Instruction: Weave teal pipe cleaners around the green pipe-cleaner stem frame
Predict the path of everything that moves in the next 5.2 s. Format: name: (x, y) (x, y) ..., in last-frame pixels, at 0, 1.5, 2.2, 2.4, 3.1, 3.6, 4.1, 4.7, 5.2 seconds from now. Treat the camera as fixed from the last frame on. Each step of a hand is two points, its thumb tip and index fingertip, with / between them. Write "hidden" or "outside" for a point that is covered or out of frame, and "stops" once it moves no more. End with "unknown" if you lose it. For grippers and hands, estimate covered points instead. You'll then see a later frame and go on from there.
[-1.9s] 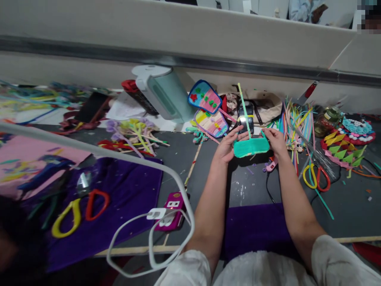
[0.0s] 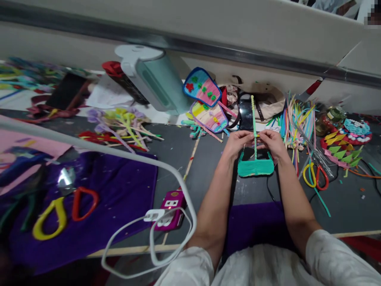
green stem frame with teal weave: (255, 164) (251, 139) (248, 135) (248, 136) (249, 138) (250, 138) (250, 139) (252, 140) (253, 141)
teal pipe cleaner: hidden hidden hidden hidden hidden (324, 125) (375, 126) (268, 130) (261, 132)
left hand: (257, 135)/(254, 136) (239, 128)/(242, 121) (229, 125)/(237, 120) (227, 125)/(236, 120) (230, 124)/(240, 121) (244, 134)/(243, 124) (246, 138)/(244, 126) (241, 128)/(243, 129) (249, 138)/(246, 131)
right hand: (257, 134)/(258, 136) (295, 128)/(294, 128) (303, 131)/(300, 131) (305, 134)/(303, 135) (304, 132)/(304, 134) (343, 124)/(339, 126) outside (287, 122)/(287, 124) (266, 128)/(265, 132)

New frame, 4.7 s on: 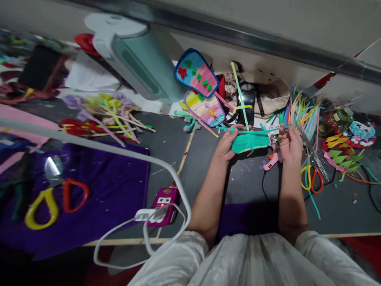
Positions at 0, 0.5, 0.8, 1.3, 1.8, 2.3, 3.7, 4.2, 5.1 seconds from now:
green stem frame with teal weave: (250, 141) (251, 142) (248, 141) (250, 143) (254, 145) (251, 143) (259, 127) (264, 128) (254, 142)
teal pipe cleaner: (268, 131) (260, 132) (288, 127) (283, 130) (264, 133) (259, 133) (244, 135) (241, 140) (251, 135)
left hand: (238, 128)/(241, 128) (247, 139)/(244, 129) (244, 141)/(241, 122) (246, 143)/(243, 119) (250, 143)/(247, 122) (249, 140)/(245, 120) (253, 139)/(252, 129) (257, 136)/(255, 136) (249, 138)/(247, 127)
right hand: (289, 124)/(289, 126) (266, 129)/(264, 132) (292, 124)/(290, 127) (287, 125)/(288, 128) (268, 132)/(268, 131) (264, 132)/(264, 132) (247, 140)/(237, 134) (244, 140)/(238, 138) (260, 130)/(259, 133)

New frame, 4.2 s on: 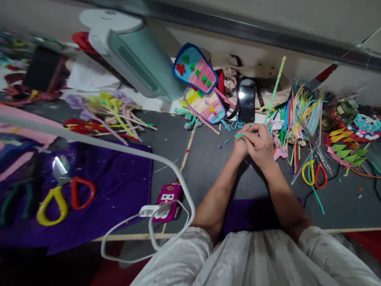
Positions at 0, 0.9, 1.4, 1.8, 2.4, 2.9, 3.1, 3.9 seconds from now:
green stem frame with teal weave: (265, 122) (255, 138) (258, 142) (261, 143) stops
teal pipe cleaner: (242, 136) (252, 131) (256, 133) (259, 134) (259, 135) (264, 138) (261, 134) (259, 132)
left hand: (258, 131)/(256, 131) (250, 134)/(248, 123) (250, 133)/(250, 134) (259, 137)/(260, 134) (255, 136)/(259, 137) (258, 137)/(260, 139) (259, 135)/(260, 136) (258, 133)/(257, 134)
right hand: (245, 136)/(238, 133) (261, 125)/(260, 128) (261, 123)/(263, 129) (264, 122)/(266, 129) (265, 125)/(263, 120) (259, 130)/(257, 131) (267, 125)/(265, 128) (267, 125)/(265, 128)

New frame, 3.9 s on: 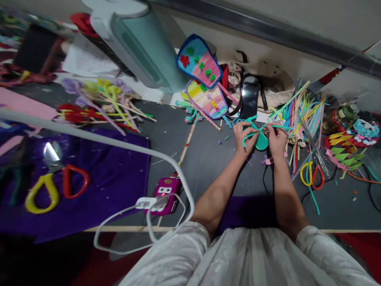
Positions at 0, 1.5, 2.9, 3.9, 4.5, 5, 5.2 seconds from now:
green stem frame with teal weave: (262, 141) (249, 135) (256, 134) stops
teal pipe cleaner: (260, 131) (248, 128) (256, 126) stops
left hand: (259, 132)/(258, 133) (243, 124)/(243, 128) (251, 127)/(242, 128) (255, 127)/(252, 127) (259, 130)/(256, 128) (258, 130)/(255, 129) (254, 128)/(252, 127)
right hand: (269, 125)/(267, 127) (254, 130)/(251, 133) (269, 124)/(269, 127) (264, 125)/(272, 122) (260, 126)/(269, 125) (263, 125)/(269, 124) (270, 124)/(273, 124)

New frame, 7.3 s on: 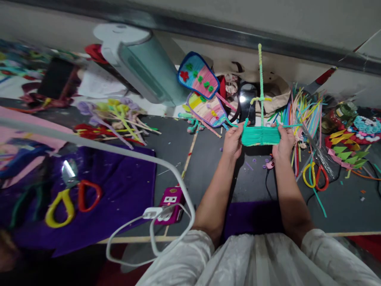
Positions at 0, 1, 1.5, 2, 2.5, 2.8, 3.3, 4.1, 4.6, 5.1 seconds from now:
green stem frame with teal weave: (261, 135) (258, 135) (262, 136) (260, 137) (261, 137) (261, 138) (259, 139) (253, 139) (253, 140) (255, 141)
teal pipe cleaner: (264, 127) (263, 127) (266, 128) (265, 129) (265, 129) (265, 129) (264, 130) (256, 130) (256, 132) (258, 133)
left hand: (245, 123)/(247, 124) (244, 125)/(240, 128) (250, 130)/(246, 129) (249, 130)/(245, 130) (250, 130)/(245, 131) (251, 131)/(246, 132) (256, 131)/(245, 132) (255, 130)/(243, 130) (257, 133)/(244, 130) (259, 133)/(246, 130)
right hand: (279, 125)/(282, 127) (277, 126)/(278, 127) (282, 125)/(283, 125) (278, 125)/(280, 126) (279, 124)/(281, 127) (280, 124)/(281, 127) (275, 125)/(276, 126) (258, 132)/(255, 131) (258, 131)/(255, 131) (260, 132)/(258, 135)

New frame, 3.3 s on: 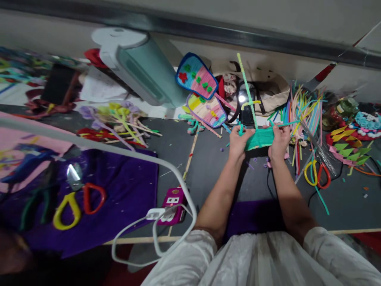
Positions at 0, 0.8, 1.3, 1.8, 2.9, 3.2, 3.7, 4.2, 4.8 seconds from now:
green stem frame with teal weave: (259, 137) (253, 138) (253, 139) (255, 140) (256, 137) (253, 137) (251, 136) (253, 137) (254, 137)
teal pipe cleaner: (264, 129) (255, 129) stops
left hand: (256, 130)/(245, 131) (254, 129)/(242, 130) (256, 132)/(244, 130) (258, 132)/(245, 129) (252, 126)/(251, 129) (247, 124)/(247, 129) (240, 121)/(244, 123) (245, 124)/(243, 124) (248, 125)/(245, 128)
right hand: (275, 123)/(276, 125) (258, 130)/(255, 130) (258, 130)/(255, 130) (260, 131)/(258, 134) (262, 129)/(255, 129) (257, 131)/(254, 131) (257, 131)/(253, 131) (261, 131)/(256, 132) (261, 131)/(257, 132)

